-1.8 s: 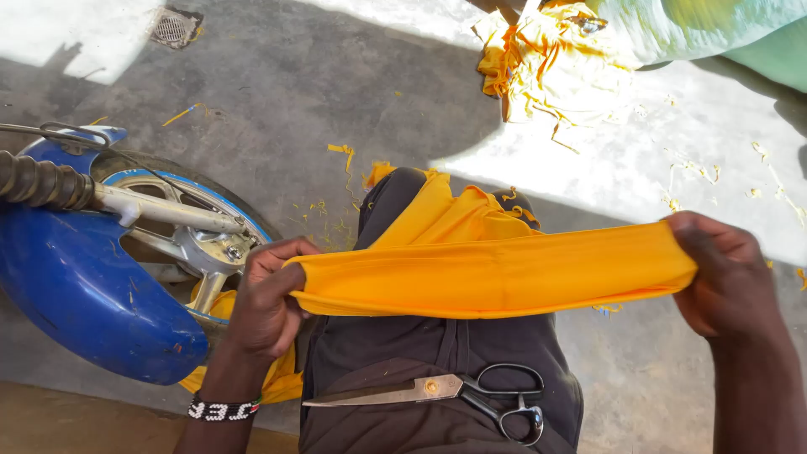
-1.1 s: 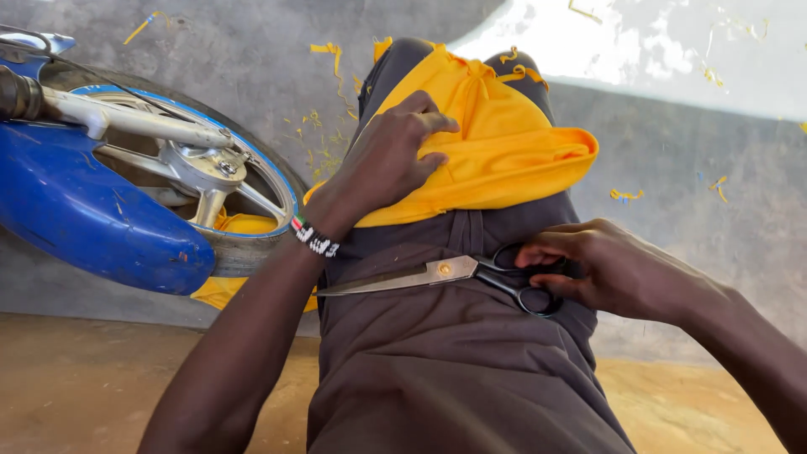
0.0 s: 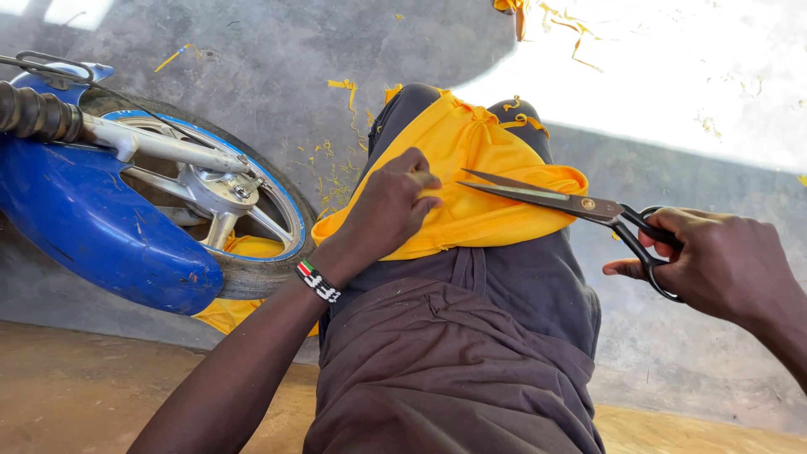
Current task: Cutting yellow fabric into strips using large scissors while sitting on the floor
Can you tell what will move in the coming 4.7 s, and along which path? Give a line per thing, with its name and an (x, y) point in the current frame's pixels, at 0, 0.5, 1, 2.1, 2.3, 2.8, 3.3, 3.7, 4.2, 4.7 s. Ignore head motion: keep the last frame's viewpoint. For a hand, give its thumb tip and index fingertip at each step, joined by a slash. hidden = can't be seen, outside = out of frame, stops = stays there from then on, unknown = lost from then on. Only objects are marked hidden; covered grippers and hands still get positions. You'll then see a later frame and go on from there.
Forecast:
large black-handled scissors: (585, 206) (573, 207) (552, 201) (584, 118) (534, 97) (539, 139) (508, 138) (426, 145) (435, 151) (539, 209)
yellow fabric garment: (473, 177) (470, 176) (472, 174) (460, 179) (453, 174) (436, 175) (451, 183) (444, 176) (438, 178) (444, 181)
left hand: (441, 202)/(439, 186) (419, 186)/(426, 190) (421, 181)/(427, 187) (348, 148)/(320, 104) (370, 229)/(361, 197) (266, 191)/(272, 195) (404, 190)/(421, 168) (421, 215)/(426, 196) (411, 205)/(418, 193) (394, 186)/(398, 192)
right hand: (612, 276)/(664, 254) (602, 270)/(655, 248) (611, 239)/(634, 237) (581, 203)/(626, 186) (536, 181)/(557, 169) (534, 213)/(554, 202) (519, 213)/(544, 196) (430, 214)/(445, 200) (446, 219)/(459, 209) (573, 270)/(611, 252)

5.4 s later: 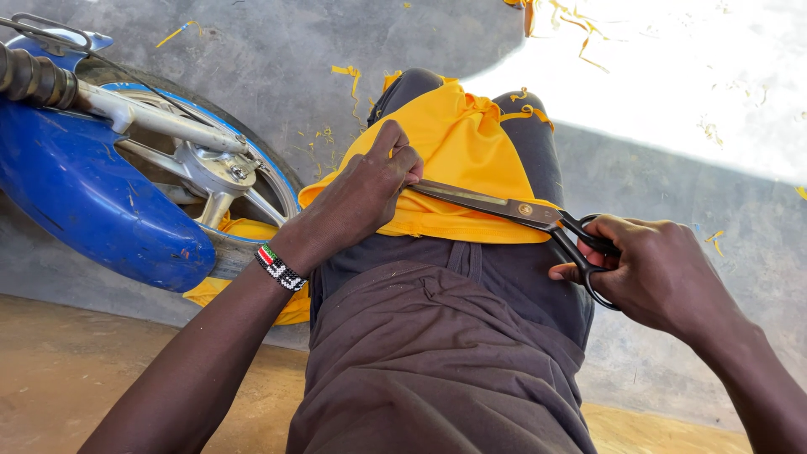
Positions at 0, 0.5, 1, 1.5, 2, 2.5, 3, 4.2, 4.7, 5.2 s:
large black-handled scissors: (525, 211) (543, 203) (544, 202) (537, 199) (511, 198) (521, 202) (510, 198) (515, 175) (516, 188) (503, 197)
yellow fabric garment: (451, 166) (442, 165) (438, 171) (431, 173) (423, 178) (429, 179) (420, 178) (417, 181) (420, 177) (414, 168)
left hand: (382, 179)/(407, 179) (366, 171)/(387, 163) (413, 192)/(409, 172) (381, 177)/(383, 180) (376, 180)/(381, 187) (372, 190)/(376, 181) (356, 181)/(358, 189) (277, 133)/(283, 133) (366, 175)/(368, 182) (363, 175)/(362, 181)
right hand: (558, 277)/(614, 266) (589, 257)/(612, 256) (578, 265)/(617, 250) (572, 264)/(611, 237) (557, 251)/(586, 230) (560, 260)/(594, 234) (550, 256)/(586, 227) (533, 244)/(590, 238) (548, 244)/(601, 245) (574, 251)/(570, 223)

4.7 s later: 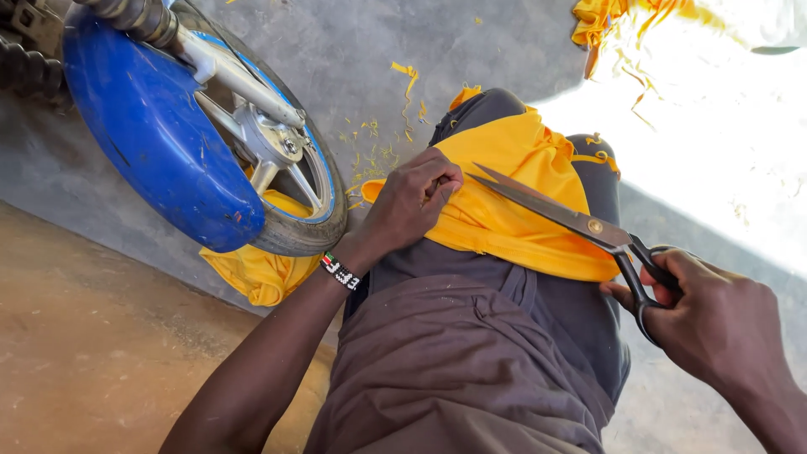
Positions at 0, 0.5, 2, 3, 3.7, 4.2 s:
large black-handled scissors: (593, 227) (574, 233) outside (726, 235) (669, 127) outside
yellow fabric garment: (511, 195) (513, 186) (635, 182) (539, 171) (584, 160) (612, 177)
left hand: (454, 181)/(454, 188) (457, 181)/(455, 187) (474, 115)/(506, 92) (414, 183)/(406, 147) (542, 145)/(556, 121) (536, 115)/(563, 96)
right hand: (615, 290)/(672, 304) (639, 303)/(641, 275) outside (679, 290)/(703, 272) (592, 198)/(627, 187) (782, 158)/outside

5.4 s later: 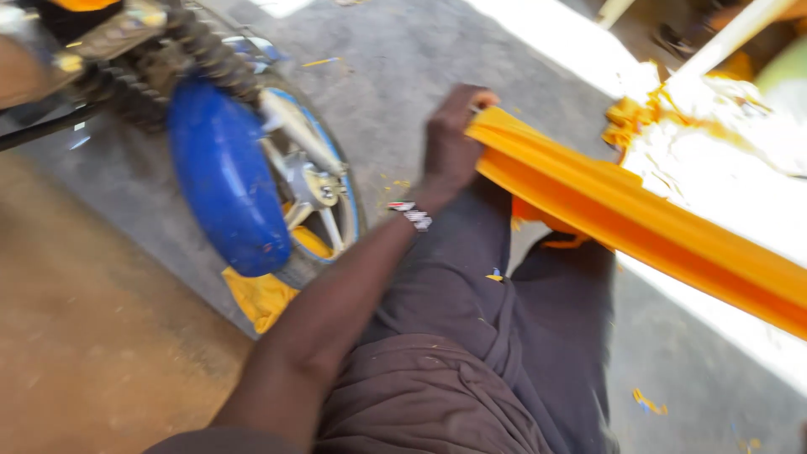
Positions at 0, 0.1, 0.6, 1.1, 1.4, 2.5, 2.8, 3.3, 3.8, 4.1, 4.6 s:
large black-handled scissors: hidden hidden (712, 344) (787, 352) (703, 230) (699, 240) (639, 204) (619, 201) (640, 249) (587, 168) (577, 131)
yellow fabric garment: (618, 214) (605, 269) (533, 237) (608, 273) (600, 276) (623, 240) (586, 233) (564, 238) (582, 261) (601, 230) (613, 230)
left hand: (495, 116)/(493, 110) (477, 144)/(486, 137) (414, 189)/(419, 176) (620, 375)/(650, 367) outside (575, 136)/(585, 145) (530, 206)/(540, 192) (516, 216)/(515, 215) (512, 215)/(517, 221) (542, 183)/(536, 190) (533, 167)/(535, 170)
right hand: (780, 357)/(794, 356) (770, 385)/(793, 390) (656, 380)/(669, 374) (715, 387)/(729, 395) (649, 286)/(655, 283) (645, 280)/(657, 290) (604, 256)/(617, 267) (593, 260)/(608, 264) (617, 303)/(647, 319) (540, 237)/(578, 239) (541, 182)/(562, 198)

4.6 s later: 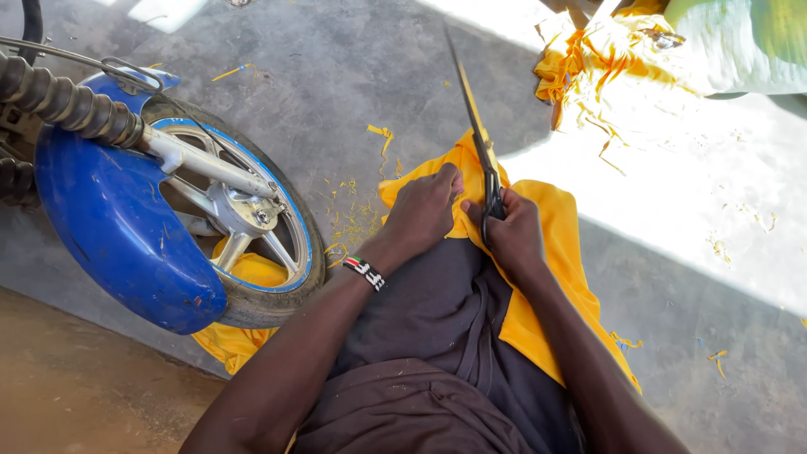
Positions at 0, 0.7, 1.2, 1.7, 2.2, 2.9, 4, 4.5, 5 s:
large black-handled scissors: (485, 149) (555, 264) (538, 262) (532, 257) (505, 211) (544, 207) hidden (435, 218) (435, 222)
yellow fabric garment: (542, 233) (528, 270) (524, 275) (517, 270) (496, 241) (502, 231) (592, 304) (481, 240) (465, 240)
left hand: (454, 189)/(457, 191) (425, 201)/(436, 206) (413, 215)/(425, 218) (411, 211)/(421, 215) (360, 219)/(339, 196) (391, 216)/(397, 230) (500, 224)/(539, 209) (331, 241)/(330, 227) (365, 273)/(358, 264)
right hand: (463, 203)/(486, 215) (562, 322)/(612, 329) (555, 318)/(602, 314) (564, 308)/(597, 310) (496, 274)/(536, 271) (517, 265)/(543, 271) (663, 294)/(715, 330) (453, 282)/(463, 270) (441, 277)/(461, 271)

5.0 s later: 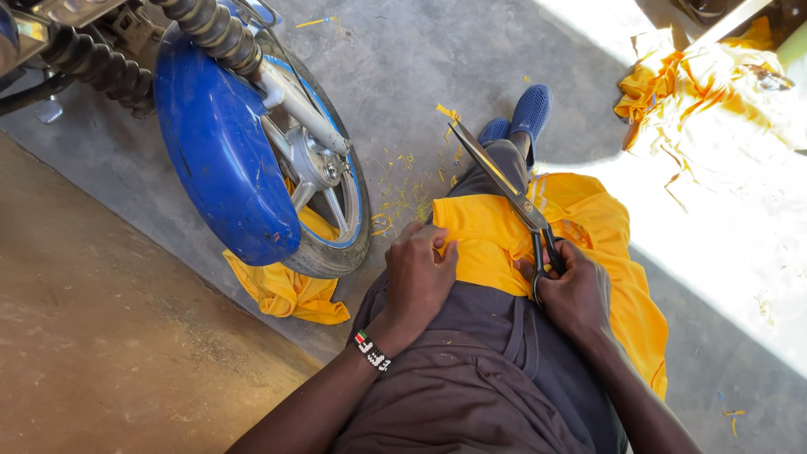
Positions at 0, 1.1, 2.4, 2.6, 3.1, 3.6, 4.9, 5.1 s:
large black-handled scissors: (527, 209) (548, 212) (605, 243) (596, 239) (574, 236) (587, 242) (600, 237) (609, 248)
yellow fabric garment: (561, 233) (576, 237) (562, 264) stops
left hand: (452, 243)/(446, 232) (480, 223)/(472, 214) (454, 211)/(459, 212) (454, 212)/(458, 214) (453, 215)/(458, 218) (452, 212)/(459, 216) (440, 232)/(454, 223) (461, 234)/(463, 205)
right hand: (520, 264)/(542, 263) (539, 267)/(559, 273) (671, 308)/(687, 285) (671, 310)/(680, 282) (658, 295)/(660, 276) (618, 304)/(673, 294) (654, 301)/(682, 293) (646, 309)/(702, 312)

